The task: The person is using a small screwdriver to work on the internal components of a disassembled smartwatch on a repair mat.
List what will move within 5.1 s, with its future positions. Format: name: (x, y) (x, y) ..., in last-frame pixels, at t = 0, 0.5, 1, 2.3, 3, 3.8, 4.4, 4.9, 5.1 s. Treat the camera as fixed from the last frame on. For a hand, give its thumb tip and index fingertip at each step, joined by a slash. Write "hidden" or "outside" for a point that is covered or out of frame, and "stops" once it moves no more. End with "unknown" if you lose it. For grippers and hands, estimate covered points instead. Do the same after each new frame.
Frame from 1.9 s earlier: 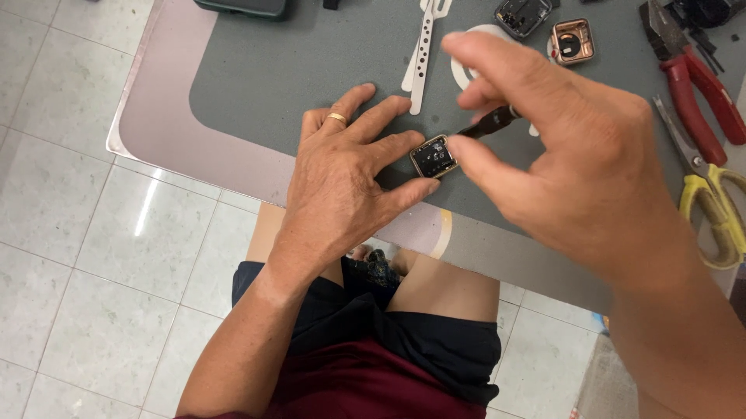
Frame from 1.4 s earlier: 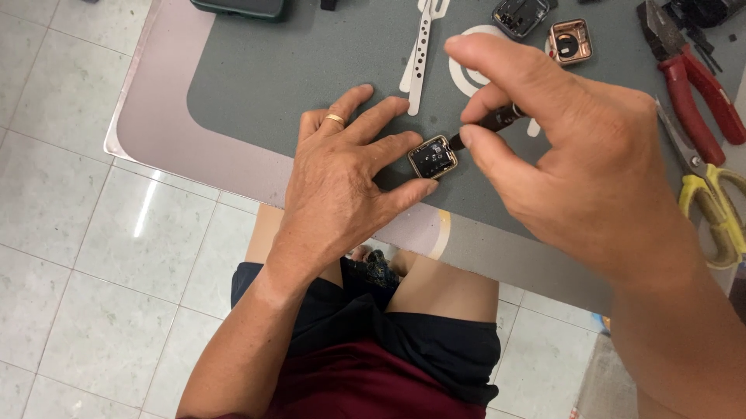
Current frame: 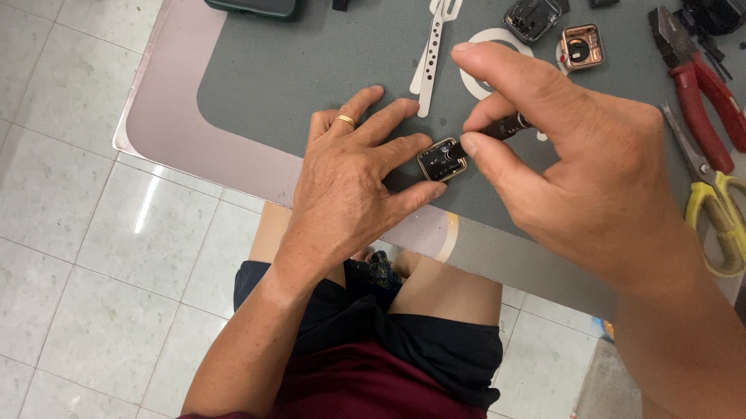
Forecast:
black precision screwdriver: (501, 128) (499, 129) (514, 121) (530, 113) (530, 128) (523, 133) (486, 155) (513, 140) (506, 143)
left hand: (444, 184)/(428, 152) (442, 184)/(428, 150) (444, 188)/(431, 135) (427, 167)/(428, 149) (418, 165)/(416, 154) (419, 162)/(412, 153) (412, 157)/(406, 152) (438, 188)/(439, 114) (434, 179)/(438, 119)
right hand: (480, 127)/(466, 54) (481, 127)/(461, 59) (489, 116)/(489, 35) (502, 105)/(524, 6) (500, 114)/(539, 23) (485, 125)/(524, 40) (459, 148)/(466, 108) (499, 129)/(488, 86) (494, 133)/(478, 90)

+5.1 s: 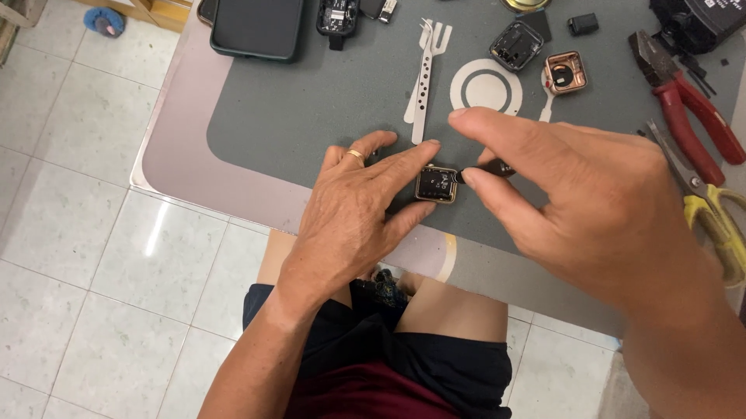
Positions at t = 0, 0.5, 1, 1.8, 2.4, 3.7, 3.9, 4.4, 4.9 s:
black precision screwdriver: (494, 169) (489, 168) (491, 166) (481, 162) (477, 167) (477, 161) (485, 160) (481, 163) (471, 168)
right hand: (483, 159)/(464, 122) (473, 160)/(456, 127) (478, 157)/(457, 125) (489, 158)/(442, 112) (478, 163)/(437, 121) (461, 163)/(437, 99) (453, 143)/(453, 104) (453, 145)/(443, 114) (465, 155)/(424, 125)

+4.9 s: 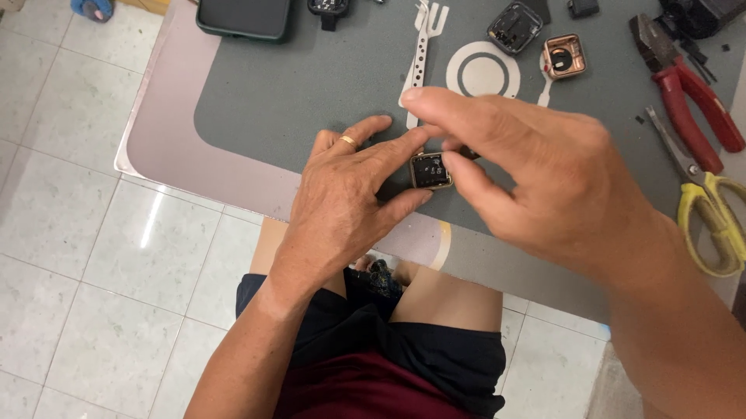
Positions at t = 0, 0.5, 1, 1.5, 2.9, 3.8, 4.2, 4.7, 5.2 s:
black precision screwdriver: (467, 151) (468, 152) (479, 142) (481, 142) hidden outside outside outside outside
open gold smartwatch body with black internals: (431, 170) (432, 169) (432, 170) (432, 170) hidden (452, 176) stops
left hand: (427, 189)/(428, 133) (428, 192)/(425, 131) (427, 190)/(422, 134) (428, 191)/(423, 135) (428, 195)/(419, 160) (437, 197)/(437, 145) stops
right hand: (461, 139)/(419, 104) (464, 141)/(420, 106) (466, 134)/(434, 90) (454, 126)/(442, 88) (448, 128)/(436, 95) outside outside outside outside

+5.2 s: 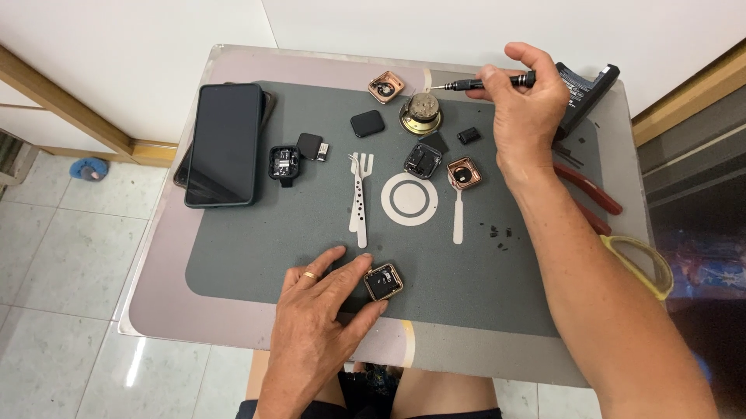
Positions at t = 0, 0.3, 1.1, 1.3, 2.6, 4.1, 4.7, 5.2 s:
black precision screwdriver: (486, 83) (492, 83) (397, 217) (390, 222) (381, 249) (383, 267) stops
open gold smartwatch body with black internals: (382, 282) (382, 282) (363, 285) stops
left hand: (382, 301)/(370, 259) (382, 302)/(370, 260) (342, 270)/(328, 255) (333, 270)/(325, 260) (331, 273)/(328, 270) (369, 300)/(355, 272) stops
right hand: (484, 70)/(501, 47) (492, 69)/(508, 52) (391, 204)/(398, 175) (383, 211)/(390, 181) (370, 245)/(364, 212) (370, 257)/(351, 244) stops

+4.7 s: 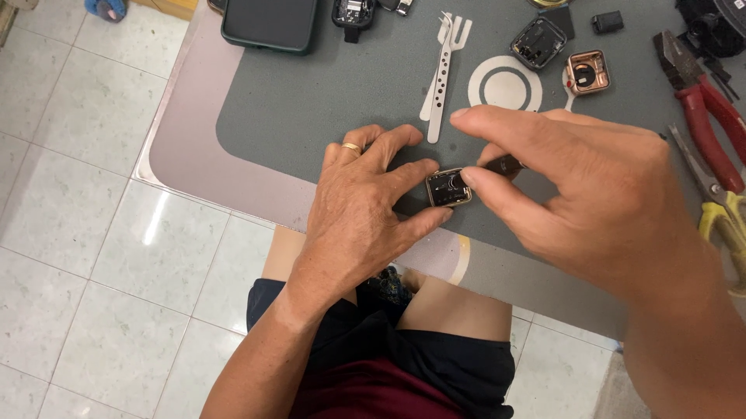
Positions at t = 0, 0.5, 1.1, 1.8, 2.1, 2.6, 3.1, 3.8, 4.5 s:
black precision screwdriver: (500, 166) (505, 165) (493, 164) (460, 167) (459, 169) (472, 158) (467, 166) (467, 173) (462, 164)
right hand: (476, 154)/(465, 128) (482, 152)/(469, 123) (469, 155)/(452, 127) (465, 168)/(408, 123) (467, 166)/(407, 119) (439, 157)/(433, 115) (468, 163)/(418, 120) (444, 162)/(427, 137) (438, 163)/(429, 128)

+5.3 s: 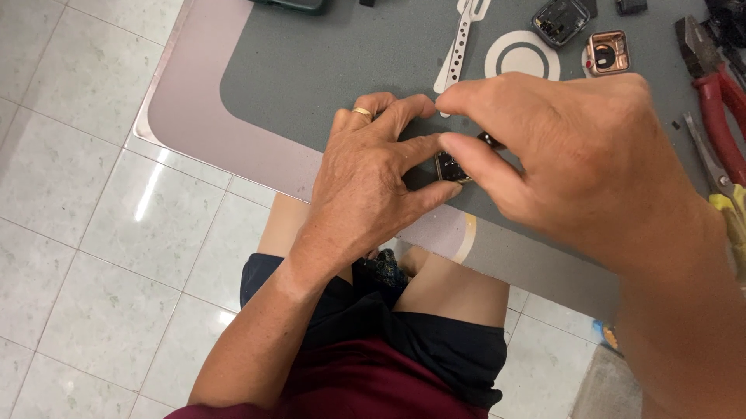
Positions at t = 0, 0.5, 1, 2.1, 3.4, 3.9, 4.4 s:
black precision screwdriver: (488, 140) (486, 142) (490, 135) (484, 145) (496, 134) (487, 145) (502, 131)
right hand: (452, 127)/(451, 109) (473, 132)/(425, 108) (461, 128)/(445, 89) (487, 145)/(430, 111) (459, 123)/(449, 86) (480, 140)/(434, 105) (485, 119)/(454, 82)

